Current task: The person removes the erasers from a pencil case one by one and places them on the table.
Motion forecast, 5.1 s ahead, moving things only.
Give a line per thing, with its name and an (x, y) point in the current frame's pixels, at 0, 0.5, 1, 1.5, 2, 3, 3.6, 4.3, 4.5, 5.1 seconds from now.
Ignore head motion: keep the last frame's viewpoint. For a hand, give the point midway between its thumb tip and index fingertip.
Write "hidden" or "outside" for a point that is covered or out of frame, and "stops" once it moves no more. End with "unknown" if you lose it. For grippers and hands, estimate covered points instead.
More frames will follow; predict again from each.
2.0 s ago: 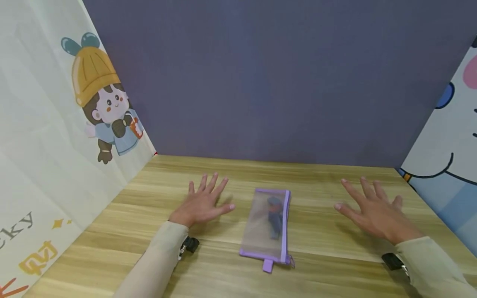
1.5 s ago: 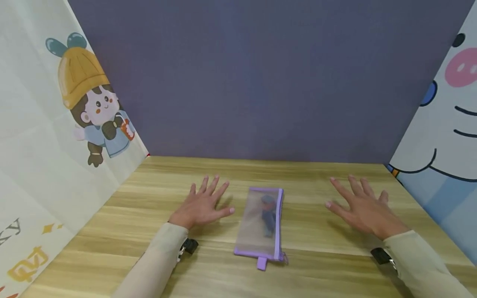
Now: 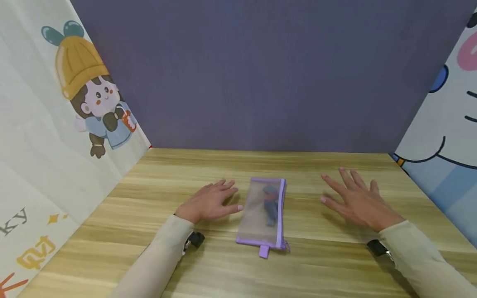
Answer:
left hand: (241, 199) (241, 202) (245, 202) (248, 205) (252, 210) (265, 224) (271, 234) (272, 241) (273, 246) (273, 249)
right hand: (327, 188) (324, 191) (321, 195) (306, 204) (300, 212) (289, 231) (288, 244) (290, 254) (290, 255) (290, 259)

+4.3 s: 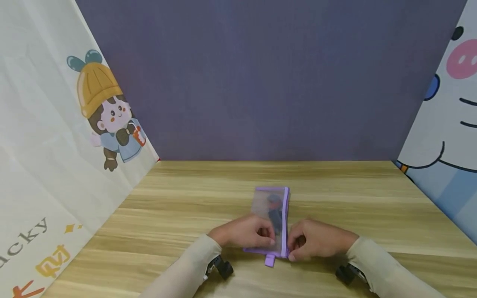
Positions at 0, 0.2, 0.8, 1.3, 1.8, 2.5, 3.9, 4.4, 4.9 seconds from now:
left hand: (275, 247) (276, 251) (276, 255) (277, 257) (280, 260) (278, 258) (281, 257) stops
right hand: (293, 259) (293, 259) (292, 263) (292, 256) (290, 252) (289, 251) (291, 248) (292, 246) (294, 245)

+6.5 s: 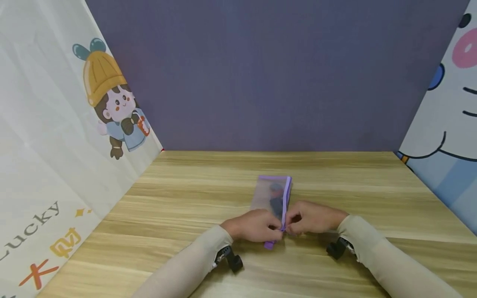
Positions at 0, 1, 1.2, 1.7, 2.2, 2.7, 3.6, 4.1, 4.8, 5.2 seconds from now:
right hand: (292, 235) (294, 227) (294, 227) (295, 223) (293, 226) (292, 226) (292, 224) (293, 222) stops

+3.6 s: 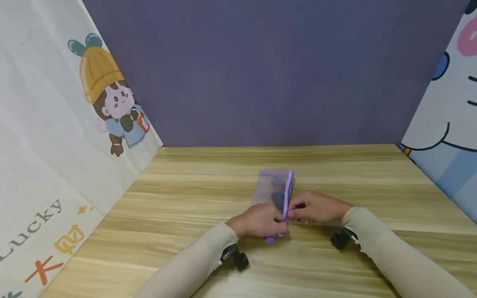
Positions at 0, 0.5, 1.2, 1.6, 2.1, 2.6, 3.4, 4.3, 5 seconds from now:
right hand: (293, 219) (293, 217) (293, 216) (292, 215) (294, 213) (293, 212) (295, 208) (294, 207) (294, 204)

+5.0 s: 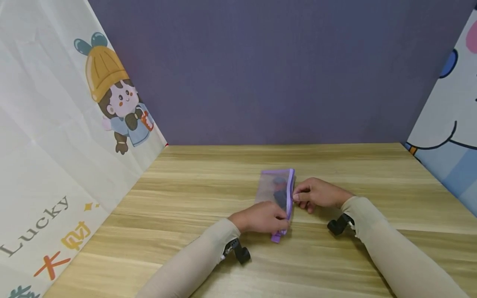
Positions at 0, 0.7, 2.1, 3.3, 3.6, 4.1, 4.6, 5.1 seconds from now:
right hand: (298, 202) (297, 199) (301, 192) (300, 193) (299, 191) (300, 189) (299, 186) (299, 185)

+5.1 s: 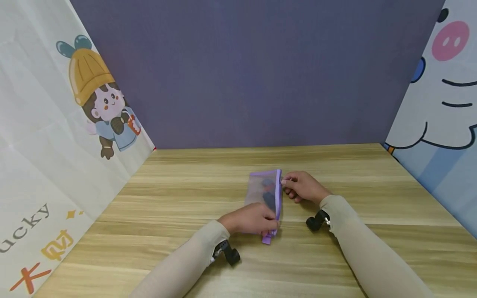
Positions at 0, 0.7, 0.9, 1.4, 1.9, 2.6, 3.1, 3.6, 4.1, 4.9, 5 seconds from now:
right hand: (286, 186) (284, 184) (284, 185) (285, 181) (285, 179) (285, 177) (285, 177) (285, 177) (285, 174) (288, 171) (288, 170)

